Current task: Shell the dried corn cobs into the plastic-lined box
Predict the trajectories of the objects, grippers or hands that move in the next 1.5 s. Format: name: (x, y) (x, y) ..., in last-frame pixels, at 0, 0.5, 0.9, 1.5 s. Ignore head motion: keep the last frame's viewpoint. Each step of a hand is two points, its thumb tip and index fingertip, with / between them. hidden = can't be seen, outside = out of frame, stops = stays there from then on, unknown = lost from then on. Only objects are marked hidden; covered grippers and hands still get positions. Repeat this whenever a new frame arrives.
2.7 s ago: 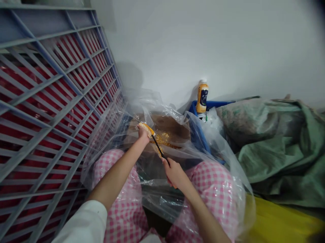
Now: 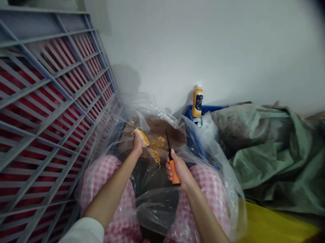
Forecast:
orange-handled screwdriver: (171, 160) (159, 174) (156, 171) (155, 170)
right hand: (170, 148)/(167, 161) (154, 169)/(157, 181) (152, 165)/(153, 178) (151, 166)/(152, 178)

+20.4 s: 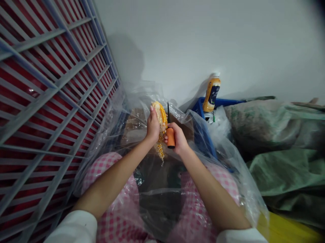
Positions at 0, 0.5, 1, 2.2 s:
dried yellow corn cob: (160, 116) (160, 116) (161, 117) (148, 114)
orange-handled screwdriver: (170, 126) (169, 126) (170, 126) (169, 142)
left hand: (151, 106)/(161, 108) (151, 107)/(161, 108) (151, 107)/(162, 111) (137, 107)/(149, 107)
right hand: (166, 124)/(166, 128) (164, 123)/(166, 127) (165, 126)/(166, 126) (164, 140)/(166, 151)

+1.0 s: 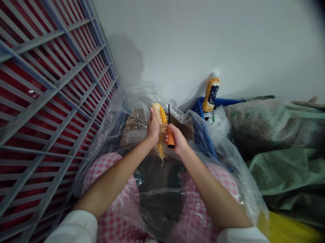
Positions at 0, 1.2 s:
dried yellow corn cob: (160, 117) (147, 114)
orange-handled screwdriver: (170, 126) (168, 142)
left hand: (151, 108)/(162, 111) (136, 107)/(148, 108)
right hand: (164, 126)/(165, 126) (164, 140)/(166, 150)

